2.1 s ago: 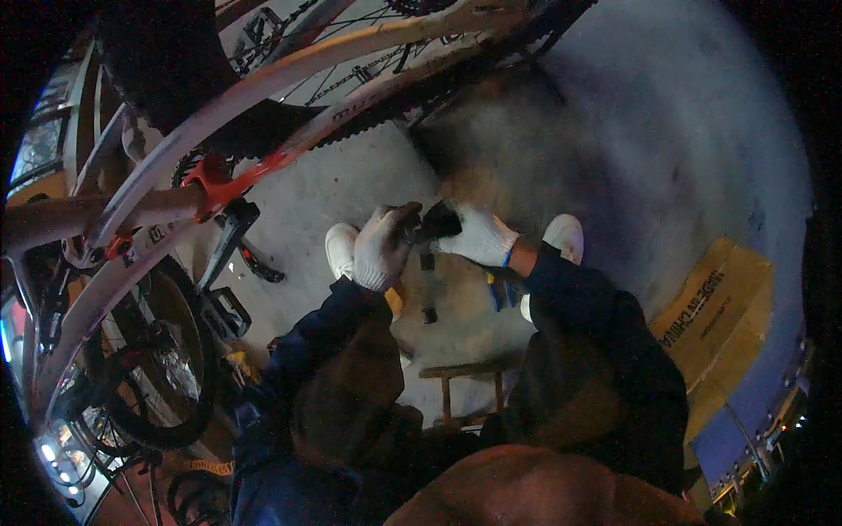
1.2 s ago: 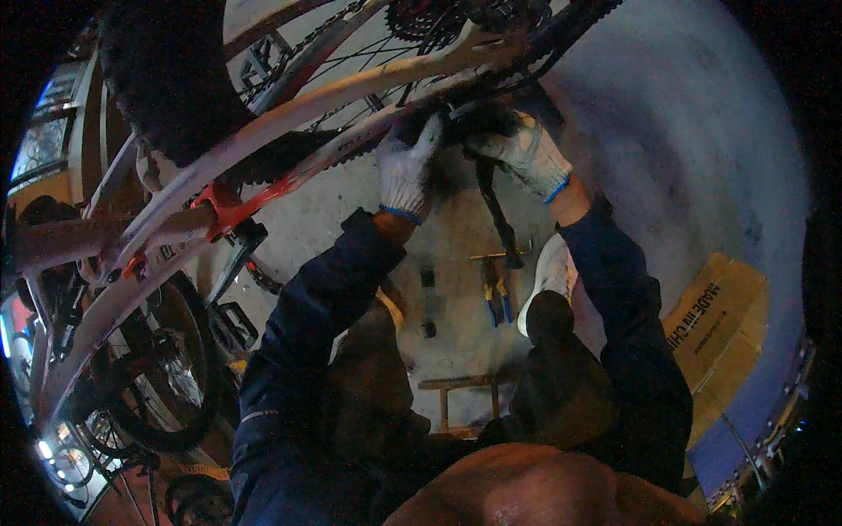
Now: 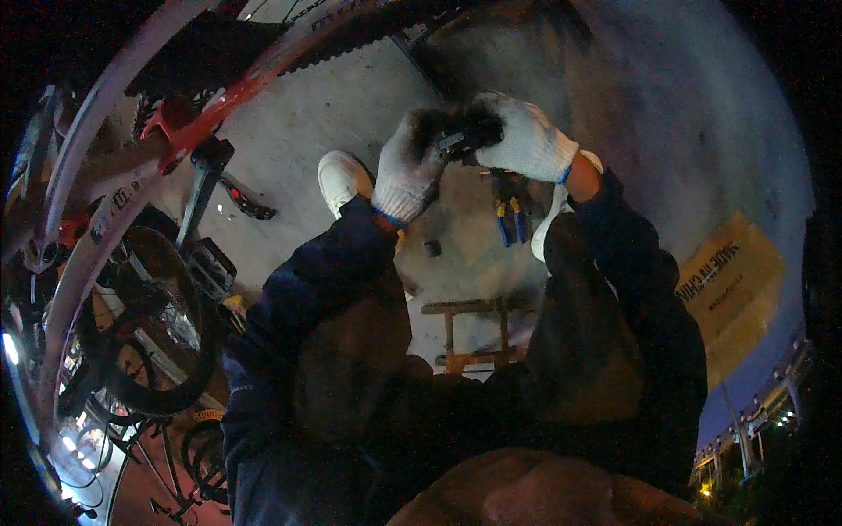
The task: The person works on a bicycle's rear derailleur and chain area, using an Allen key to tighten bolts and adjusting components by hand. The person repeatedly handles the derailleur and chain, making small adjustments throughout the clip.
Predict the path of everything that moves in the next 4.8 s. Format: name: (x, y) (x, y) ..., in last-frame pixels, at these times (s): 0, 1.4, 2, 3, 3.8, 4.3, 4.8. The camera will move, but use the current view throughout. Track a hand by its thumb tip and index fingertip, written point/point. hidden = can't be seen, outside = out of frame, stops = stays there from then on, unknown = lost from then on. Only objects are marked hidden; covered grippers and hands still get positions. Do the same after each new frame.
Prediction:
black bicycle kickstand with clamp: (467, 142) (467, 144) (461, 136) (468, 159) (426, 181) (431, 191) (431, 191)
T-handle Allen key: (497, 174) (497, 174) (497, 174) (497, 174) (496, 178) (493, 175) (468, 177)
small metal bolt: hidden hidden hidden (527, 133) (513, 97) stops
left hand: (441, 139)/(442, 119) (439, 131)/(441, 120) (450, 132)/(443, 124) (426, 136)/(430, 125) (410, 133)/(411, 122) (429, 143)/(427, 131) (432, 142)/(432, 131)
right hand: (477, 146)/(469, 115) (475, 150)/(480, 113) (476, 142)/(482, 123) (531, 153)/(532, 140) (534, 168)/(531, 161) (511, 185)/(507, 179) (504, 196)/(494, 190)

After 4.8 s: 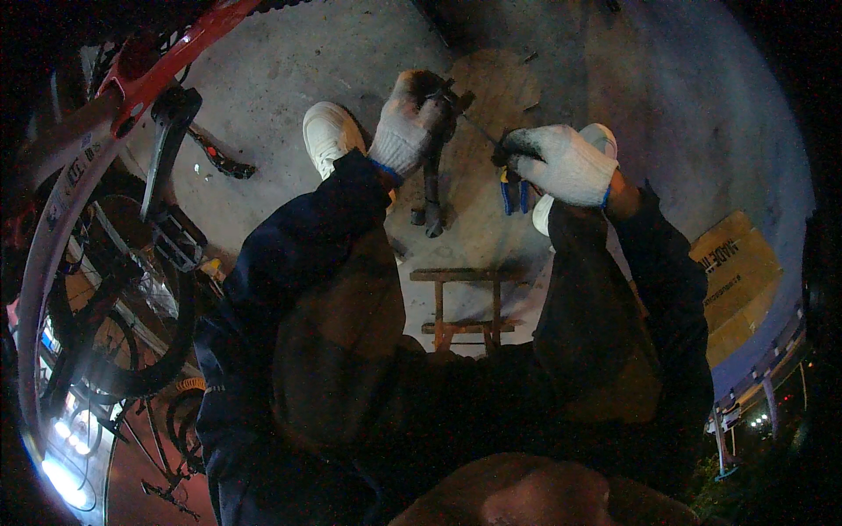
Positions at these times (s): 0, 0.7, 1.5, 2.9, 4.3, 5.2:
black bicycle kickstand with clamp: (433, 150) (435, 150) (435, 151) (425, 179) (436, 164) (453, 150)
T-handle Allen key: (488, 138) (482, 142) (501, 152) hidden hidden (474, 155)
small metal bolt: (453, 103) (457, 105) (520, 105) (520, 105) (533, 100) (528, 121)
left hand: (438, 96)/(438, 83) (440, 101)/(443, 85) (442, 101)/(444, 84) (429, 120)/(445, 122) (431, 103)/(438, 107) (450, 87)/(449, 71)
right hand: (517, 162)/(505, 155) (498, 175)/(499, 169) (498, 161)/(507, 157) (450, 165)/(457, 153) (532, 108)/(538, 100) (482, 134)/(484, 118)

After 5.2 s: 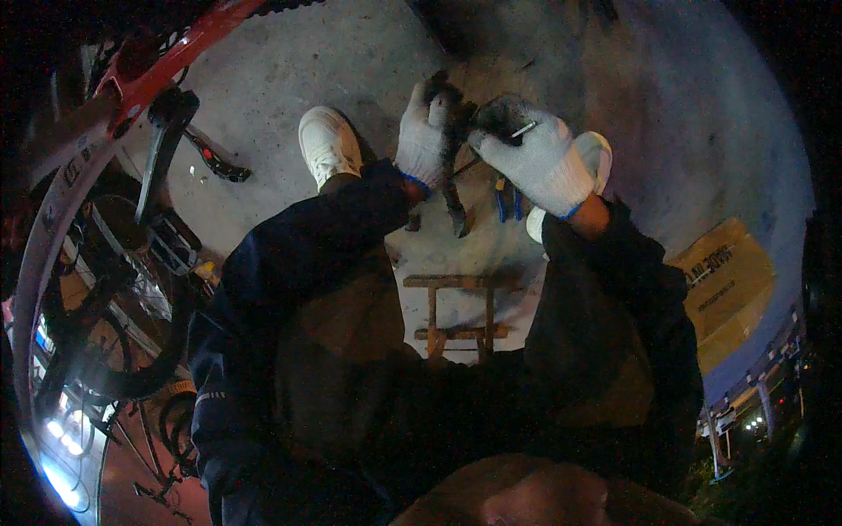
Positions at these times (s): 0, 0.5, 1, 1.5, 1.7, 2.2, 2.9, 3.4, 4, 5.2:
black bicycle kickstand with clamp: (449, 158) (454, 154) (445, 145) (392, 121) (364, 126) (378, 135) (417, 174) (421, 167) (434, 149) (439, 142)
T-handle Allen key: (470, 163) (483, 154) (472, 163) (518, 144) (515, 112) hidden hidden hidden hidden hidden
small black clamp pad: hidden hidden hidden hidden (425, 154) (445, 73) (428, 112) (435, 109) (463, 84) (467, 86)
left hand: (446, 94)/(446, 78) (458, 95)/(460, 80) (436, 81)/(442, 72) (349, 68)/(373, 62) (309, 67)/(344, 53) (366, 92)/(393, 77) (421, 148)/(448, 138) (423, 150)/(443, 116) (434, 120)/(458, 101) (456, 122)/(455, 110)
right hand: (477, 142)/(479, 126) (488, 148)/(491, 117) (486, 136)/(491, 124) (516, 107)/(521, 97) (464, 131)/(464, 117) (463, 96)/(464, 83) (459, 123)/(450, 103) (447, 120)/(437, 88) (464, 114)/(457, 89) (476, 104)/(481, 82)

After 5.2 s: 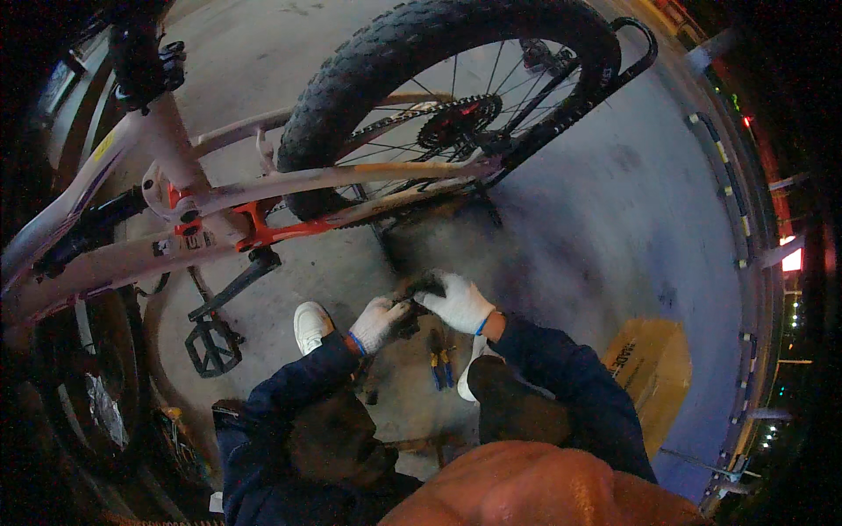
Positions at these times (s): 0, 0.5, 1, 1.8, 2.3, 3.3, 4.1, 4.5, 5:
black bicycle kickstand with clamp: (399, 323) (402, 317) (412, 320) (417, 328) (414, 326) (409, 321) (411, 321) (408, 322) (412, 328)
left hand: (408, 311)/(406, 306) (406, 299)/(410, 296) (408, 300)/(416, 289) (415, 311)/(417, 300) (413, 306)/(415, 300) (408, 296)/(405, 294) stops

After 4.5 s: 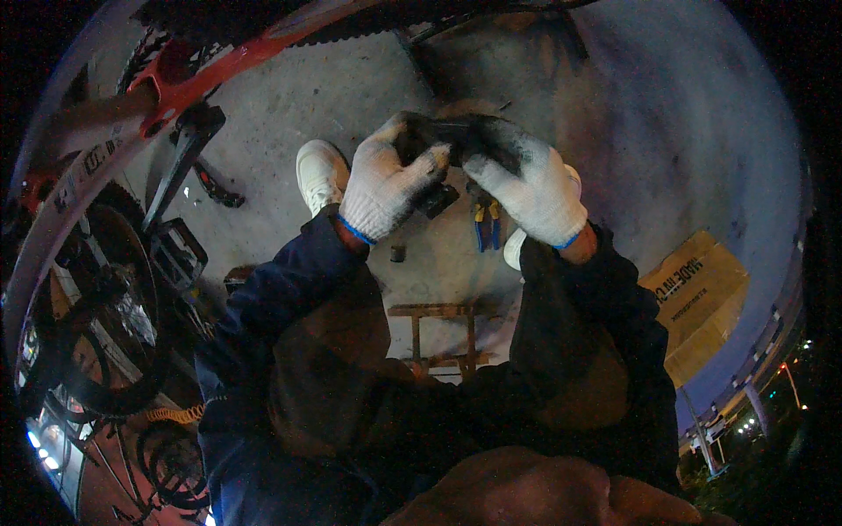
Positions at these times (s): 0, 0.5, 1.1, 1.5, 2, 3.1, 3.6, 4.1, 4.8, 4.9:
black bicycle kickstand with clamp: (441, 184) (447, 193) (457, 195) (464, 196) (448, 184) (455, 185) (473, 200) (456, 177) (381, 148) (361, 150)
small black clamp pad: (450, 133) (458, 137) (460, 141) (465, 139) (460, 132) (470, 132) (482, 157) (474, 135) (397, 100) (385, 96)
left hand: (445, 152)/(437, 135) (451, 157)/(446, 135) (460, 160)/(455, 137) (470, 170)/(462, 140) (452, 150)/(439, 130) (458, 149)/(456, 138) (468, 178)/(468, 155) (455, 155)/(450, 132) (379, 89)/(375, 69) (345, 80)/(347, 61)
right hand: (472, 164)/(464, 137) (483, 157)/(473, 143) (483, 152)/(472, 140) (491, 138)/(481, 128) (483, 147)/(474, 121) (488, 152)/(482, 132) (488, 172)/(486, 155) (495, 154)/(482, 134) (466, 121)/(463, 108) (451, 164)/(453, 146)

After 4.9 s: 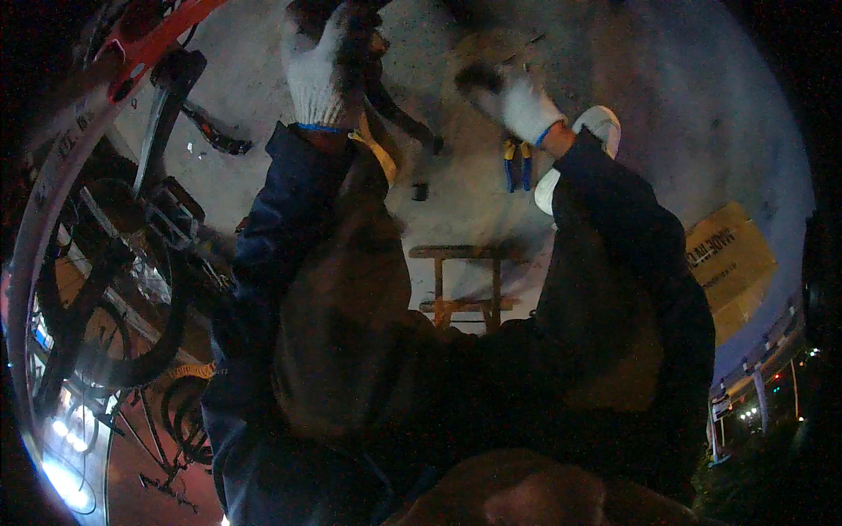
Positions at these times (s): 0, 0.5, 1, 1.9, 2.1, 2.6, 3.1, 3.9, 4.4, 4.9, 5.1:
black bicycle kickstand with clamp: (372, 76) (356, 85) (355, 79) (523, 86) (533, 91) (504, 102) (493, 80) (511, 102) (516, 84) (507, 89) (513, 96)
small black clamp pad: (398, 15) (327, 1) (338, 4) (539, 13) (557, 22) (516, 50) (495, 45) hidden hidden hidden hidden
small black clamp pad: (420, 192) (419, 189) (435, 180) (641, 90) (643, 111) (630, 123) (604, 142) (615, 78) (592, 67) (589, 85) (587, 103)
left hand: outside (320, 16)/(320, 5) (328, 24)/(330, 13) (529, 30)/(517, 3) (550, 37)/(539, 9) (513, 84)/(520, 50) (486, 60)/(493, 34) (494, 94)/(486, 58) (516, 96)/(514, 65) (514, 101)/(508, 66) (516, 111)/(515, 72)
right hand: (478, 96)/(479, 77) (427, 194)/(418, 191) (443, 190)/(444, 182) (572, 116)/(550, 89) (573, 122)/(555, 89) (581, 124)/(559, 101) (572, 145)/(544, 115) (561, 101)/(548, 74) (578, 88)/(561, 62) (582, 101)/(571, 75) (569, 123)/(563, 98)

